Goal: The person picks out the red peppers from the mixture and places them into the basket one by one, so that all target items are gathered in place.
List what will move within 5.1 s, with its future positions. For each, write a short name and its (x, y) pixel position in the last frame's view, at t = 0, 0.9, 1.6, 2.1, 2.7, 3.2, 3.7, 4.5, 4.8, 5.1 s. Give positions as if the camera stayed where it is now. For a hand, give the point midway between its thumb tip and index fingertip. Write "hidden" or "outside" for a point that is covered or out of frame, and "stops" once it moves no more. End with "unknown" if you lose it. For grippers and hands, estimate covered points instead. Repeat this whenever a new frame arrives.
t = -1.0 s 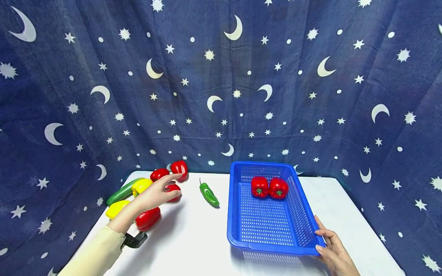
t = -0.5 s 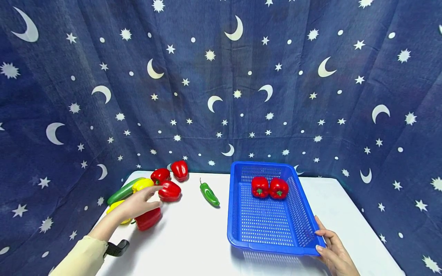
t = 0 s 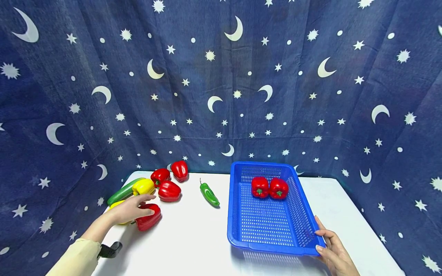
left hand: (155, 206) (154, 211) (157, 208) (154, 214) (155, 216) (154, 219) (155, 219) (151, 221) stops

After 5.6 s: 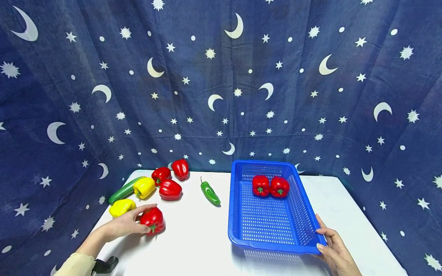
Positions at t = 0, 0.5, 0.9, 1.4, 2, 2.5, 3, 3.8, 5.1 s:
red bell pepper: (152, 220) (152, 220) (152, 220) (157, 210) (171, 201) (189, 197) (201, 193) (225, 187) (265, 184)
left hand: (153, 220) (153, 220) (153, 219) (156, 208) (171, 199) (188, 195) (202, 191) (227, 185) (269, 181)

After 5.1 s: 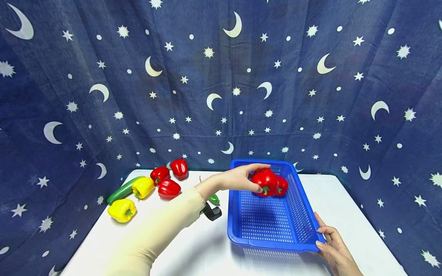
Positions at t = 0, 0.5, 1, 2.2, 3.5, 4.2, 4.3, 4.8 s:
red bell pepper: (264, 182) (278, 182) (288, 187) (284, 203) (282, 207) stops
left hand: (268, 180) (282, 179) (292, 184) (288, 202) (285, 206) stops

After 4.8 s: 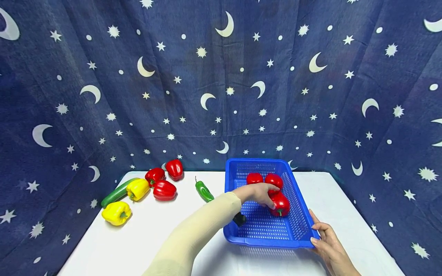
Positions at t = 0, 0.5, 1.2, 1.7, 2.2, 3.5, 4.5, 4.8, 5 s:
left hand: (279, 201) (277, 188) (256, 172) (238, 169) (221, 169) (185, 175) (169, 186) stops

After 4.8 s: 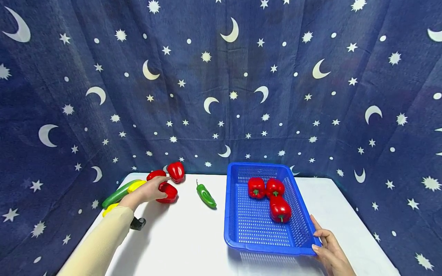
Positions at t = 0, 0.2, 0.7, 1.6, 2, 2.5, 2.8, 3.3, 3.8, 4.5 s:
red bell pepper: (166, 193) (167, 194) (167, 194) (168, 200) (168, 202) (170, 203) (170, 203) (170, 203) (169, 202) (169, 197)
left hand: (169, 189) (169, 189) (170, 192) (169, 192) (171, 196) (171, 195) (169, 200) (170, 201) (170, 202) (170, 194)

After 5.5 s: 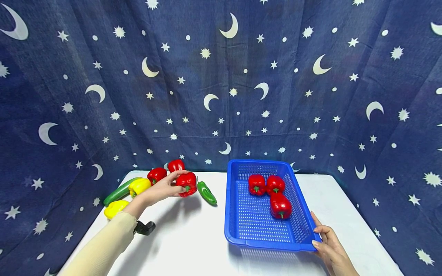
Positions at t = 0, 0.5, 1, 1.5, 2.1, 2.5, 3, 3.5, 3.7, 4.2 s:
red bell pepper: (186, 184) (201, 181) (212, 179) (228, 181) (243, 184) (252, 186) (255, 191) (260, 196) (260, 198) (261, 204)
left hand: (188, 182) (202, 179) (214, 177) (231, 179) (247, 181) (255, 185) (260, 190) (264, 196) (264, 199) (264, 205)

